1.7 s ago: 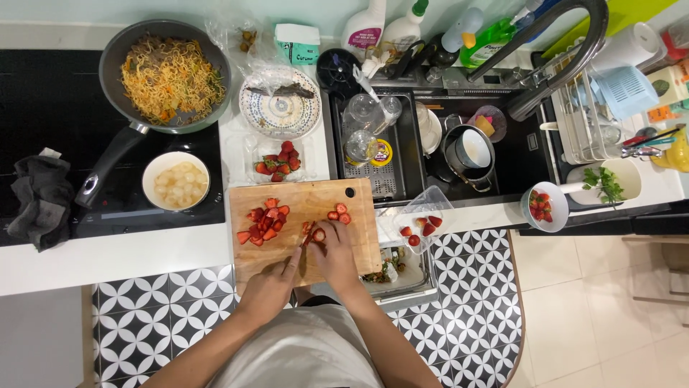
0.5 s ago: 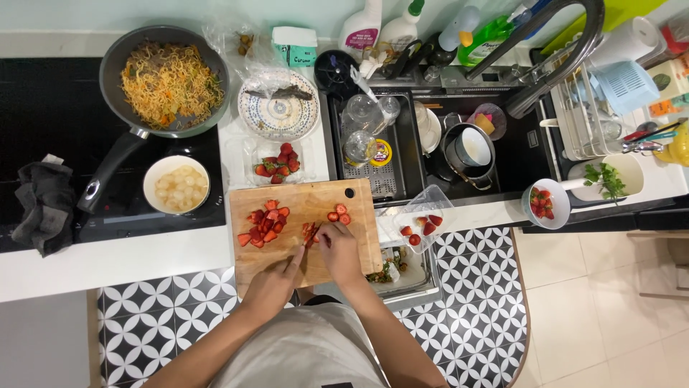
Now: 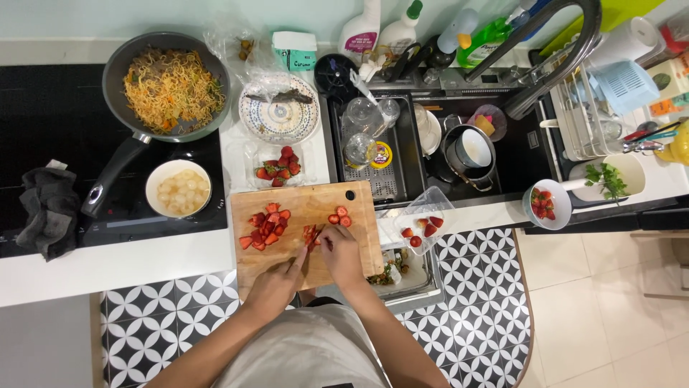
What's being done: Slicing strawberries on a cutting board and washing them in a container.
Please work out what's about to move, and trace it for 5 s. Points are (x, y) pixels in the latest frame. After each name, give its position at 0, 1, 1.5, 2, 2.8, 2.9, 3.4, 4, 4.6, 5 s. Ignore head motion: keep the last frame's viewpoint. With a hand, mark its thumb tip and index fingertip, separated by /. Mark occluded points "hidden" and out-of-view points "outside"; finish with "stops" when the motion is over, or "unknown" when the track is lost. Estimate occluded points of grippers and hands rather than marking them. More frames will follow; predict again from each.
partly sliced strawberry: (317, 237) (317, 236) (316, 239) (314, 239) (319, 238) (317, 238) (332, 239) stops
right hand: (323, 239)/(323, 236) (322, 239)/(322, 236) (322, 242)/(321, 238) (321, 241)/(321, 237) (322, 241)/(323, 237) (323, 242)/(322, 237) (332, 246)/(334, 232) (329, 240)/(331, 231) (334, 235)/(333, 225) (336, 239)/(337, 229)

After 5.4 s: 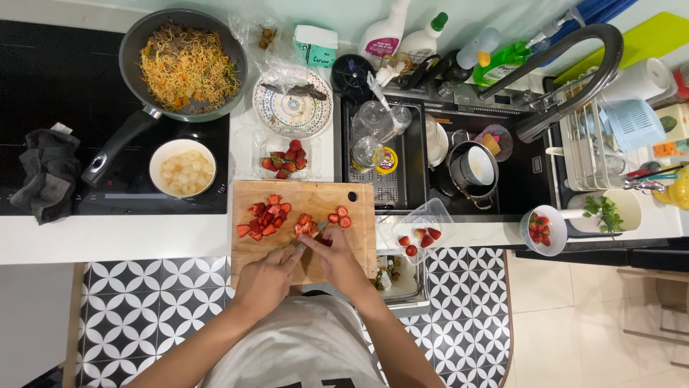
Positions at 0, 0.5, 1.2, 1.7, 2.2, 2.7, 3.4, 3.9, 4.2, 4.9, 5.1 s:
small kitchen knife: (304, 245) (285, 248) (308, 246) (306, 245) (308, 243) (305, 244) (309, 245) (306, 248) (298, 242) (309, 246) (308, 245)
hulled strawberry: (333, 218) (333, 218) (333, 218) (333, 218) (333, 218) (333, 218) (333, 218) (329, 222) (323, 231) stops
pointed hulled strawberry: (341, 211) (331, 204) (326, 199) stops
left hand: (288, 274)/(300, 250) (272, 279)/(276, 256) (292, 279)/(302, 250) (290, 280)/(300, 244) (289, 279)/(300, 242) (289, 283)/(299, 244) (292, 283)/(301, 244) (297, 293)/(299, 251) (287, 282)/(293, 243) (289, 285)/(303, 246) (290, 288)/(302, 246)
right hand: (325, 258)/(302, 237) (326, 207)/(331, 199) (336, 220)/(340, 212) (322, 242)/(324, 236) (325, 237)/(325, 232) (327, 239)/(325, 234) (327, 239)/(327, 235) (328, 230)/(326, 223) (323, 237)/(323, 230) stops

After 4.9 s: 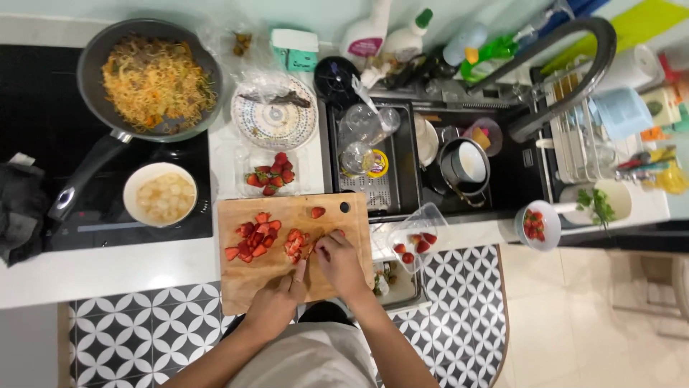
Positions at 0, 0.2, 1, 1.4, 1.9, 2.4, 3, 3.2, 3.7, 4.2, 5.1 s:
hulled strawberry: (339, 233) (339, 233) (339, 233) (339, 233) (339, 233) (324, 239) (318, 244) stops

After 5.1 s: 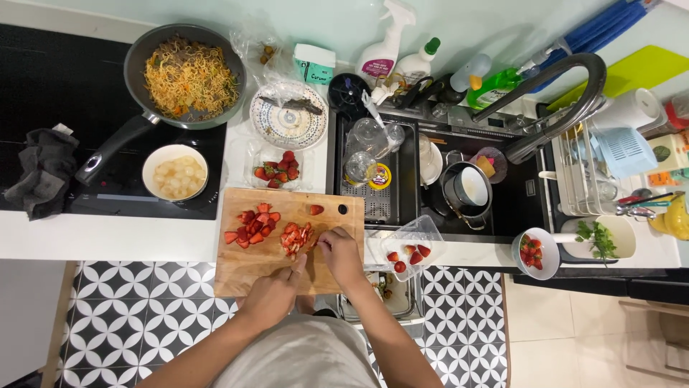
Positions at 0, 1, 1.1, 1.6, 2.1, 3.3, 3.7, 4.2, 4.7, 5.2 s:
pointed hulled strawberry: (315, 209) (315, 212) (326, 223) (316, 242) stops
right hand: (321, 244)/(322, 240) (314, 218)/(314, 200) (321, 225)/(324, 212) (316, 243)/(318, 236) (318, 241)/(320, 236) (320, 243)/(322, 238) (321, 243)/(323, 238) (320, 244)/(322, 239) (320, 239)/(322, 233) (309, 246)/(321, 229)

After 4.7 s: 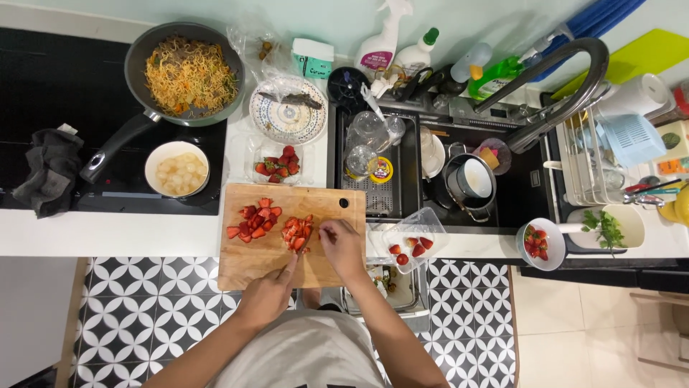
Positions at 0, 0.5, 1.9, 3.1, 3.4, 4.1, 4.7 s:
small kitchen knife: (298, 252) (295, 247) (305, 246) (313, 241) (312, 246) (304, 254) (285, 258)
left hand: (289, 286)/(291, 253) (280, 285)/(292, 245) (295, 279)/(298, 249) (303, 279)/(309, 242) (303, 283)/(307, 247) (283, 293)/(293, 257) (269, 294)/(265, 242)
right hand: (321, 231)/(323, 225) (309, 238)/(321, 221) (326, 241)/(328, 232) (324, 234)/(325, 233) (324, 235)/(324, 232) (326, 237)/(329, 232) (304, 233)/(320, 224)

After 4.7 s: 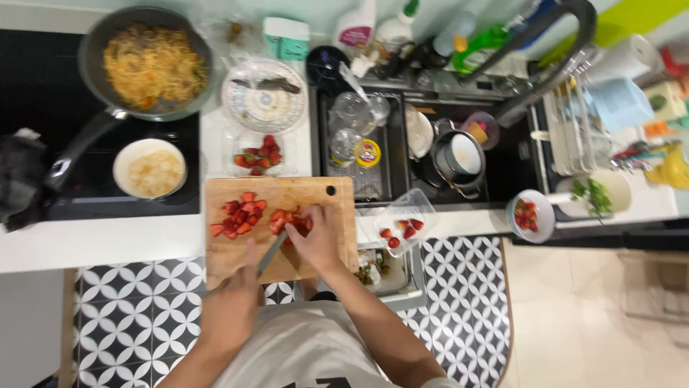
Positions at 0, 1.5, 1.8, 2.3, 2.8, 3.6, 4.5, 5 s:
small kitchen knife: (269, 255) (290, 244) (294, 242) (291, 246) (296, 242) (293, 244) (295, 246) (300, 250)
small strawberry: (403, 224) (306, 226) (306, 224) (306, 223) (307, 223) (307, 225) (308, 225) hidden
left hand: (256, 294)/(247, 241) (282, 279)/(285, 243) (285, 283)/(286, 243) (284, 281)/(285, 244) (288, 276)/(290, 240) (289, 281)/(288, 246) (287, 283)/(287, 248) (289, 281)/(293, 250)
right hand: (288, 227)/(305, 217) (307, 230)/(304, 219) (308, 226)/(310, 221) (310, 227)/(310, 221) (310, 226)/(310, 220) (312, 227)/(314, 222) (311, 227)/(314, 222) (373, 214)/(370, 206)

